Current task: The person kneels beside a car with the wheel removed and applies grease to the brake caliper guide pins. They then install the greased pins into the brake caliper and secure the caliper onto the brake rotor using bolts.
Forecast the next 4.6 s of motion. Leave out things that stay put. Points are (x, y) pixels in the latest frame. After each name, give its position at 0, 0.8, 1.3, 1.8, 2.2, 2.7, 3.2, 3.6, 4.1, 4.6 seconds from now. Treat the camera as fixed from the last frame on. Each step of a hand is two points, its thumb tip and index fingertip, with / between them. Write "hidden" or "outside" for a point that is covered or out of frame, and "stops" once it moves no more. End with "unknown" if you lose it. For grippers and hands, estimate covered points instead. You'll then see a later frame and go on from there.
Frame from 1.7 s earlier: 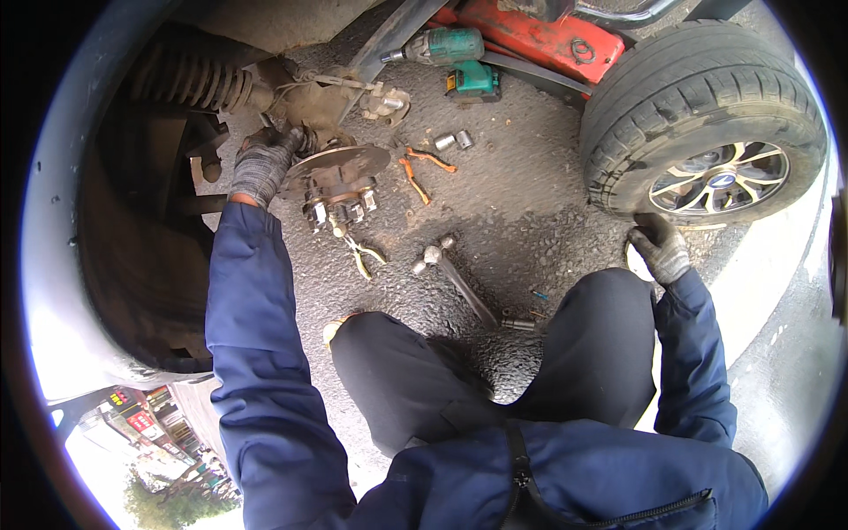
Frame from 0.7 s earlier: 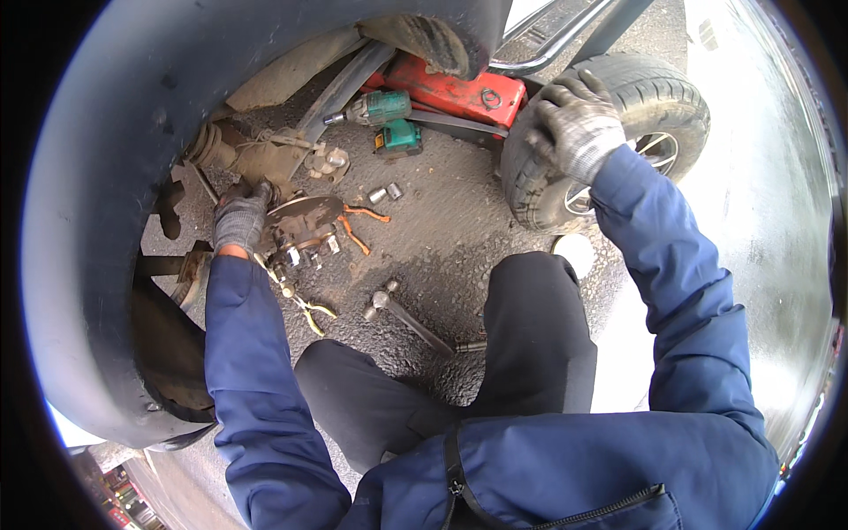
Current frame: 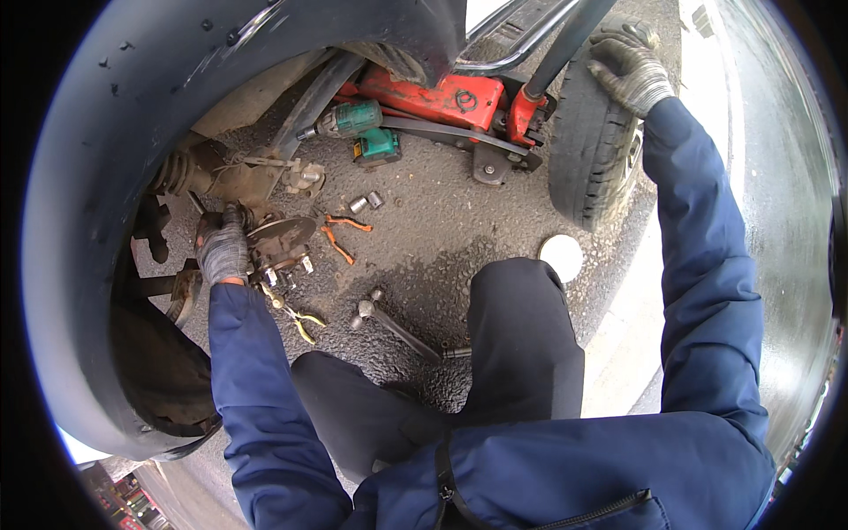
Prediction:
flat metal washer: hidden hidden hidden (476, 125) (499, 198) (571, 244) hidden hidden hidden hidden
wheel hub with round backing plate: (280, 245) (278, 246) (278, 247) (279, 247) (276, 248) (261, 252) (267, 248) (276, 245) stops
left hand: (226, 204)/(218, 219) (217, 212)/(215, 225) (217, 212)/(215, 225) (218, 211)/(214, 224) (215, 211)/(209, 229) (202, 240)/(197, 211) (207, 222)/(198, 214) (217, 210)/(214, 222) stops
right hand: (597, 59)/(602, 44) (468, 106)/(475, 97) (474, 102)/(478, 95) (490, 123)/(484, 127) (512, 196)/(505, 197) (583, 248)/(579, 247) (620, 280)/(612, 290) (473, 115)/(481, 98) (460, 109)/(466, 94) (457, 106)/(465, 104)

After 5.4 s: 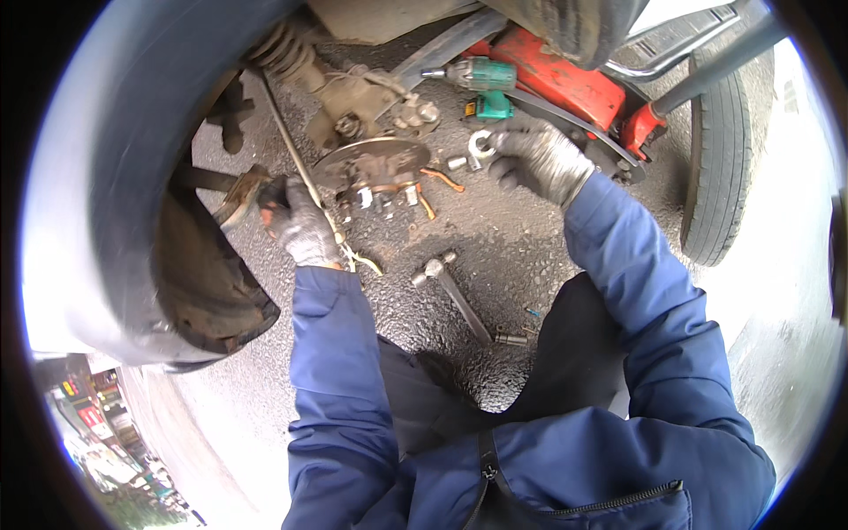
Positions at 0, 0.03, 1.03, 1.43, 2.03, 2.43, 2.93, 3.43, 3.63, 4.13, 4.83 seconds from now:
steel axle nut: (481, 143) (465, 156) (383, 211) (384, 213) hidden hidden hidden hidden hidden hidden hidden
large chrome socket: (457, 163) (457, 163) (457, 163) (457, 163) (457, 163) (457, 163) (457, 163) (457, 163) (457, 163) (457, 163) (450, 188)
left hand: (297, 173)/(295, 173) (295, 186)/(290, 186) (374, 222)/(377, 226) (373, 209)/(382, 218) (357, 199)/(380, 201) (339, 213)/(364, 214) (289, 188)/(282, 184) (298, 172)/(298, 169) (305, 161)/(307, 161) (311, 157)/(306, 165) (328, 165)/(320, 168)
right hand: (495, 137)/(486, 138) (478, 149)/(469, 150) (386, 208)/(388, 211) (384, 212)/(383, 221) (383, 239)/(386, 232) (392, 273)/(396, 263) (403, 311)/(416, 299) (526, 191)/(523, 190) (548, 232)/(548, 231) (489, 197)/(484, 177) (453, 197)/(446, 178)

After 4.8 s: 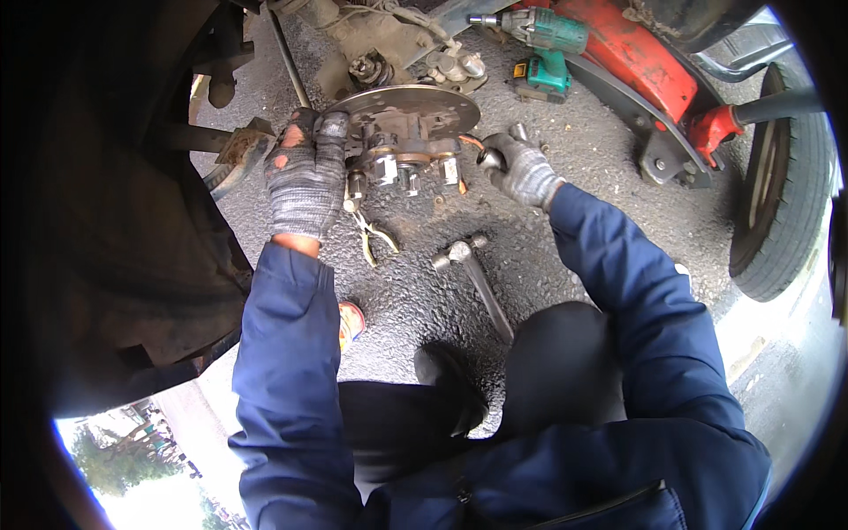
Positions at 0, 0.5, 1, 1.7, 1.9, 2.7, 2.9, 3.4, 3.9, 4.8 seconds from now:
large chrome socket: (490, 160) (469, 218) (424, 183) (418, 181) (409, 185) (406, 189) stops
green cordless impact wrench: (546, 42) (546, 42) (546, 42) (546, 42) (546, 42) (546, 42) (546, 42) (546, 42) (540, 41) (586, 82)
wheel hub with round backing plate: (404, 126) (424, 119) (426, 113) (422, 111) (419, 112) (417, 114) (416, 114) (408, 119) stops
left hand: (337, 120)/(327, 124) (375, 112)/(342, 99) (385, 106)/(342, 98) (383, 102)/(334, 103) (383, 100)/(334, 97) (376, 99)/(342, 106) (375, 102)/(338, 103) (366, 109)/(324, 107) (350, 122)/(326, 123) (343, 120)/(319, 131)
right hand: (492, 172)/(485, 148) (478, 240)/(464, 184) (415, 189)/(439, 171) (408, 176)/(426, 170) (422, 175)/(402, 184) (415, 177)/(404, 190) (397, 185)/(399, 195) (550, 121)/(556, 122) (538, 63)/(556, 44) (574, 91)/(578, 84)

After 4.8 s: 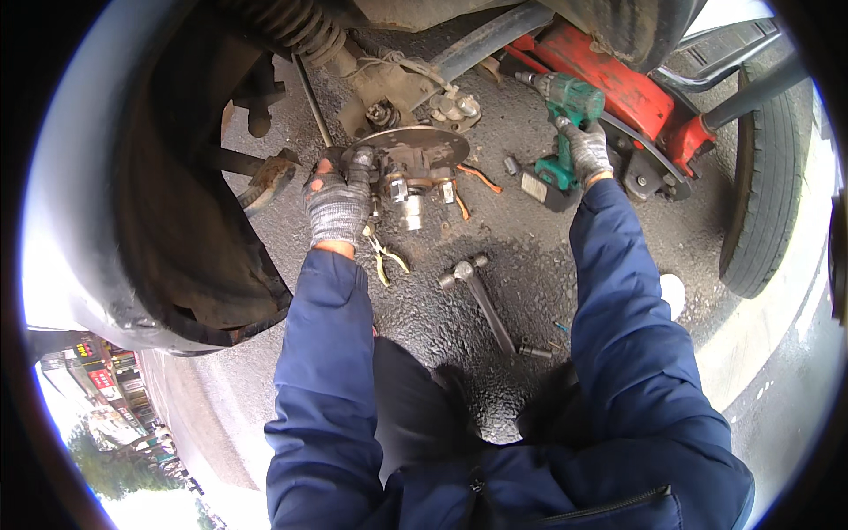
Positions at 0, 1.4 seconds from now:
green cordless impact wrench: (567, 113) (445, 293)
left hand: (362, 155)/(342, 163) (417, 229)/(454, 225)
right hand: (558, 122)/(563, 115) (455, 294)/(469, 271)

